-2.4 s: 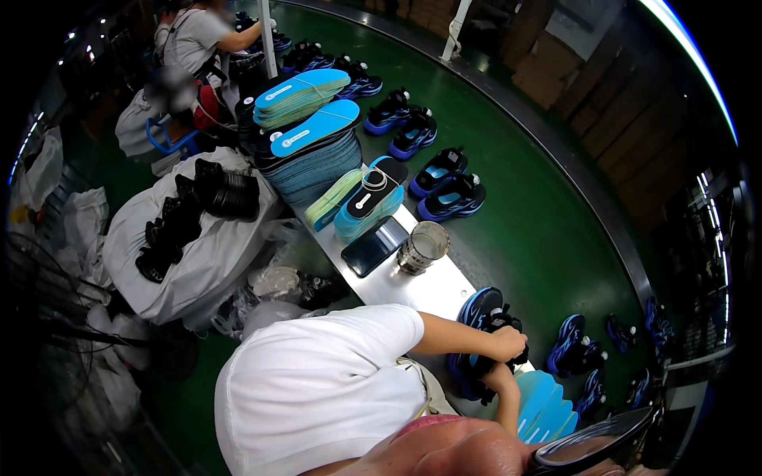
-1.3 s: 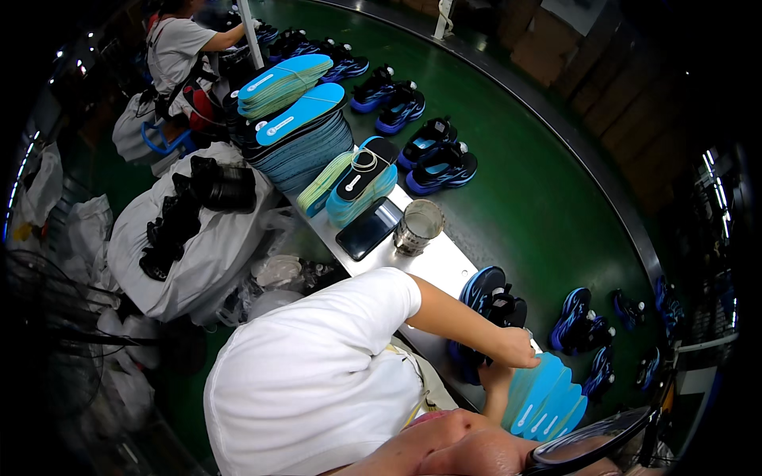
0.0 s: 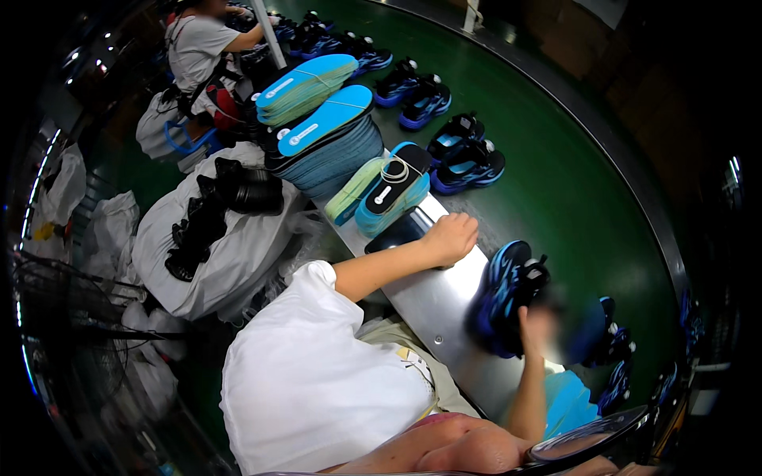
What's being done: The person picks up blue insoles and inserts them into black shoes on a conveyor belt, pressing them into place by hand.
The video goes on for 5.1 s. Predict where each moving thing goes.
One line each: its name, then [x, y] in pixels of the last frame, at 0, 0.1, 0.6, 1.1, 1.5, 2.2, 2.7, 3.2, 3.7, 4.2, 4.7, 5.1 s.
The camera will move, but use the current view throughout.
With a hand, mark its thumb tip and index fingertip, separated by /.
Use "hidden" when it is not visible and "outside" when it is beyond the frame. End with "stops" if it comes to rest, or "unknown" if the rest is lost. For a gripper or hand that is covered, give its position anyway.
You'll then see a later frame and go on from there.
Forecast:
black and blue sneaker: [498, 292] [523, 276] [555, 265] [555, 265] [555, 265] [555, 265] [555, 265] [555, 265] [576, 253] stops
black and blue sneaker: [527, 297] [551, 276] [570, 289] stops
black and blue sneaker: [455, 137] [455, 137] [455, 129] [470, 146] [542, 206] [535, 193] stops
black and blue sneaker: [468, 168] [468, 168] [475, 162] [494, 176] [556, 234] [549, 226] stops
black and blue sneaker: [398, 82] [398, 82] [398, 82] [398, 82] [398, 82] [385, 78] [478, 128] [483, 139] stops
black and blue sneaker: [425, 102] [425, 102] [425, 102] [425, 102] [425, 102] [411, 100] [495, 153] [504, 158] stops
black and blue sneaker: [593, 330] [593, 330] [593, 330] [593, 330] [593, 330] [593, 330] [593, 330] [593, 330] [593, 330] [593, 330] [597, 312] [547, 326]
black and blue sneaker: [614, 346] [614, 346] [614, 346] [614, 346] [614, 346] [614, 346] [614, 346] [614, 346] [614, 346] [614, 346] [612, 341] [576, 368]
left hand: [475, 240]/[466, 236] [474, 243]/[469, 235] [467, 151]/[462, 143] [478, 171]/[475, 169] [563, 203]/[557, 197] [394, 93]/[383, 82] [484, 153]/[479, 150] [562, 230]/[574, 213] [561, 305]/[577, 296] [577, 341]/[602, 335] [596, 351]/[599, 339] [568, 355]/[564, 347]
right hand: [522, 309]/[530, 313] [545, 293]/[551, 295] [483, 324]/[502, 310] [477, 327]/[498, 314] [479, 329]/[502, 317] unknown

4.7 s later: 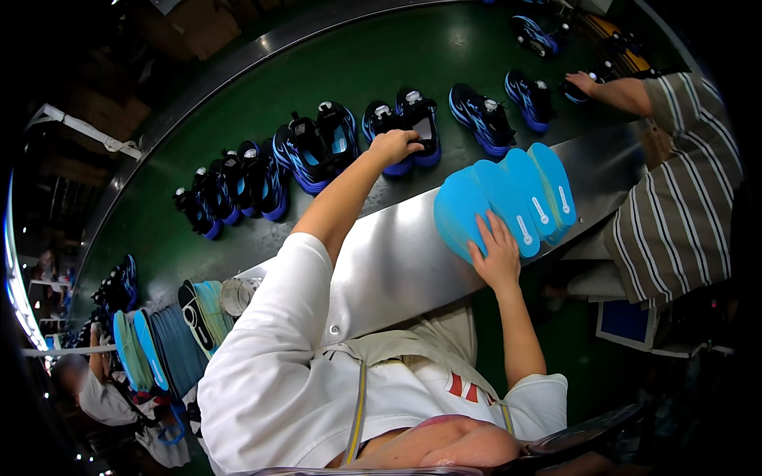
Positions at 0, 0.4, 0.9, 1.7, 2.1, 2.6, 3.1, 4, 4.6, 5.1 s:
black and blue sneaker: [300, 152] [300, 152] [286, 158] [290, 175] stops
black and blue sneaker: [337, 134] [337, 134] [328, 147] [324, 158] stops
black and blue sneaker: [385, 133] [356, 215] [369, 237] [374, 239] [378, 256] [370, 256] [372, 259] [373, 258] [376, 260] [386, 259]
black and blue sneaker: [418, 125] [396, 203] [414, 228] stops
blue insole: hidden hidden [466, 227] [466, 227] [388, 280] [360, 275] [362, 276] [367, 277] [377, 292] [377, 292]
left hand: [424, 148]/[417, 137] [376, 214]/[375, 210] [338, 177]/[318, 156] [376, 261]/[363, 215] [356, 218]/[352, 215] [352, 233]/[350, 231] [353, 235]/[354, 234] [367, 253]/[353, 236] [348, 236]/[347, 230] [421, 242]/[420, 199]
right hand: [474, 245]/[481, 220] [473, 239]/[480, 215] [478, 234]/[486, 210] [490, 234]/[502, 203] [407, 299]/[414, 297] [364, 273]/[373, 268] [380, 275]/[383, 272] [391, 294]/[403, 289] [484, 212]/[487, 197] [533, 202]/[546, 198]

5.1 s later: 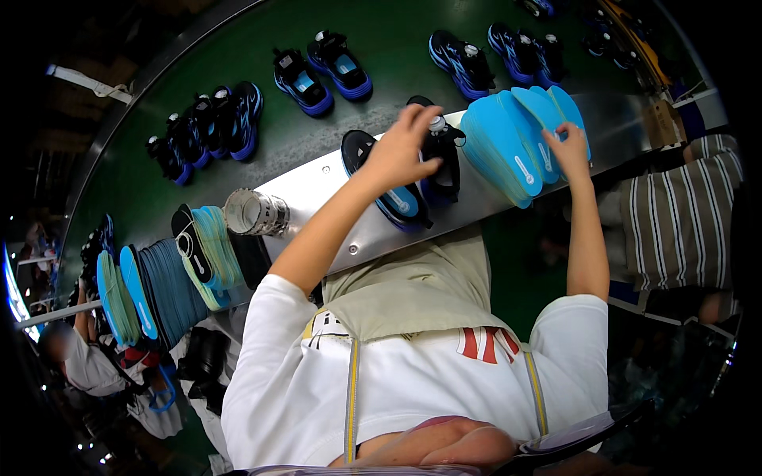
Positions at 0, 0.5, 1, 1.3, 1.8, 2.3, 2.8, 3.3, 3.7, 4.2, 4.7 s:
black and blue sneaker: [383, 181] [383, 181] [383, 181] [383, 181] [383, 181] [383, 181] [383, 181] [383, 181] [383, 181] [382, 143] [341, 70]
black and blue sneaker: [436, 152] [443, 153] [445, 156] [446, 156] [451, 156] [455, 156] [452, 149] [450, 154] [454, 151] [419, 125] [383, 63]
blue insole: [545, 123] [485, 181] [456, 162] [456, 160] hidden hidden hidden hidden [461, 169] [423, 110] [385, 63]
left hand: [436, 157]/[437, 113] [443, 118]/[432, 115] [446, 130]/[440, 129] [446, 127]/[435, 133] [447, 129]/[442, 132] [457, 136]/[454, 119] [447, 135]/[447, 126] [440, 165]/[440, 157] [442, 120]/[434, 120] [259, 184]/[253, 189] [267, 173]/[263, 172]
right hand: [542, 135]/[555, 134] [483, 175]/[485, 178] [460, 177]/[465, 168] [465, 179]/[471, 178] [464, 177]/[463, 174] [463, 179]/[461, 174] [460, 180]/[469, 176] [469, 225]/[474, 218] [463, 186]/[473, 173] [426, 145]/[438, 139] [469, 62]/[469, 51]

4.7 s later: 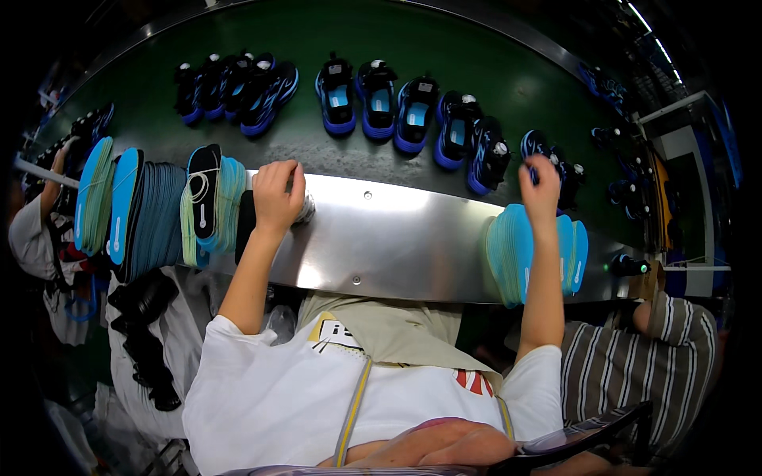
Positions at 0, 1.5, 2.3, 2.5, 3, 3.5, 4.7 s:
black and blue sneaker: [488, 155] [439, 234] [442, 235] [442, 237] [446, 236] [451, 239] [462, 233]
blue insole: [518, 250] [518, 250] [438, 235] [442, 246] hidden hidden hidden
left hand: [300, 170]/[297, 167] [441, 241]/[448, 215] [452, 214]/[441, 204] [450, 213]/[442, 203] [455, 215]/[451, 210] [455, 219]/[452, 210] [468, 233]/[472, 218]
right hand: [523, 170]/[528, 161] [539, 266]/[556, 256] [441, 258]/[450, 253] [454, 276]/[460, 268] [447, 254]/[448, 252] [453, 260]/[453, 258] [438, 247]/[433, 236]

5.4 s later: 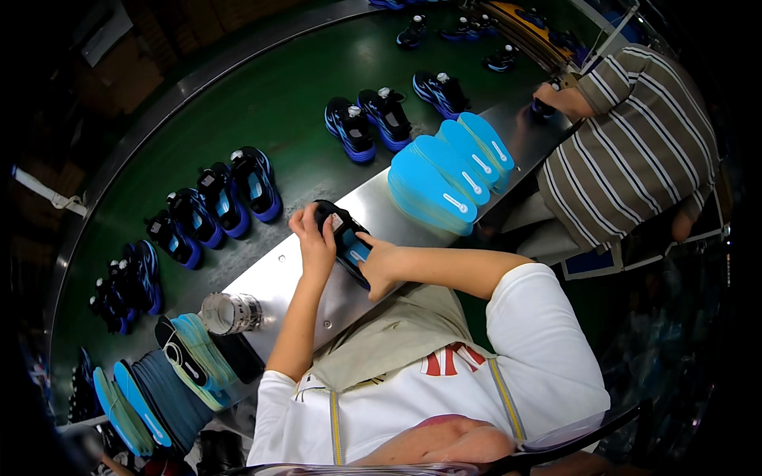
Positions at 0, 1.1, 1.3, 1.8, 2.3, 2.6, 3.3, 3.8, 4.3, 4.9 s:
black and blue sneaker: [346, 243] [369, 229] [426, 137] [517, 140] [522, 132] stops
black and blue sneaker: [350, 129] [350, 129] [350, 129] [350, 129] [350, 129] [342, 142] [344, 247] stops
black and blue sneaker: [386, 118] [386, 118] [386, 118] [386, 118] [386, 118] [373, 127] [383, 211] stops
blue insole: [356, 251] [384, 235] hidden hidden hidden hidden hidden hidden hidden hidden
blue insole: hidden hidden hidden [439, 181] [439, 181] [439, 181] [429, 149] [362, 244] [364, 247] hidden
left hand: [330, 219]/[315, 203] [232, 220]/[229, 228] [222, 288]/[219, 297] [232, 234]/[223, 224] [387, 151]/[379, 131] [374, 142]/[362, 148] [354, 258]/[344, 228] [332, 221]/[322, 222] [338, 226]/[336, 232] [333, 226]/[337, 231]
right hand: [373, 296]/[372, 265] [395, 249]/[402, 246] [477, 191]/[484, 181] [531, 158]/[537, 158] [510, 171]/[514, 155] [454, 211]/[459, 189] [447, 187]/[449, 166] [386, 254]/[388, 251] [385, 259]/[386, 250] [372, 254]/[372, 252]

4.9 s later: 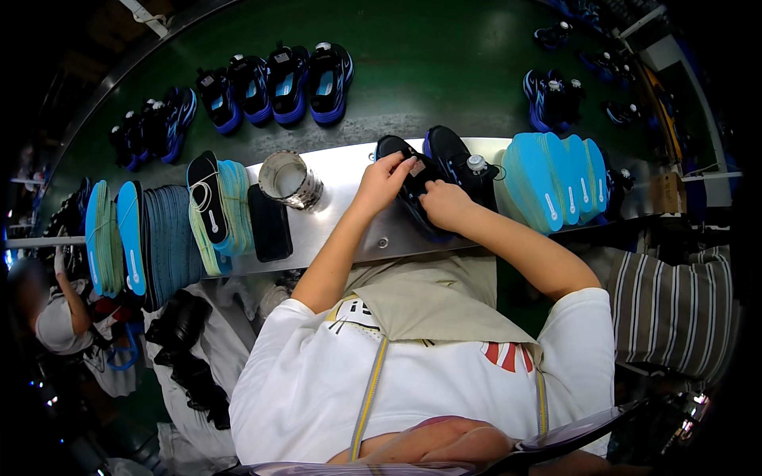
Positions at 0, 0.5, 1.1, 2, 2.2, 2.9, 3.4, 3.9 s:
black and blue sneaker: [462, 169] [462, 169] [462, 169] [462, 169] [462, 169] [462, 169] [471, 182] [471, 186]
blue insole: hidden hidden [586, 176] [585, 175] [587, 160] [524, 187] [562, 234] [510, 211]
left hand: [410, 160]/[410, 167] [414, 156]/[415, 160] [416, 174]/[416, 153] [416, 171]/[412, 166] [416, 170]/[417, 161] [408, 146]/[395, 153] [478, 196]/[482, 142] [481, 155]/[468, 147]
right hand: [428, 208]/[427, 205] [426, 213]/[423, 207] [420, 238]/[428, 220] [565, 184]/[580, 182] [574, 187]/[587, 183] [522, 204]/[527, 198] [560, 225]/[553, 227] [499, 202]/[498, 207]

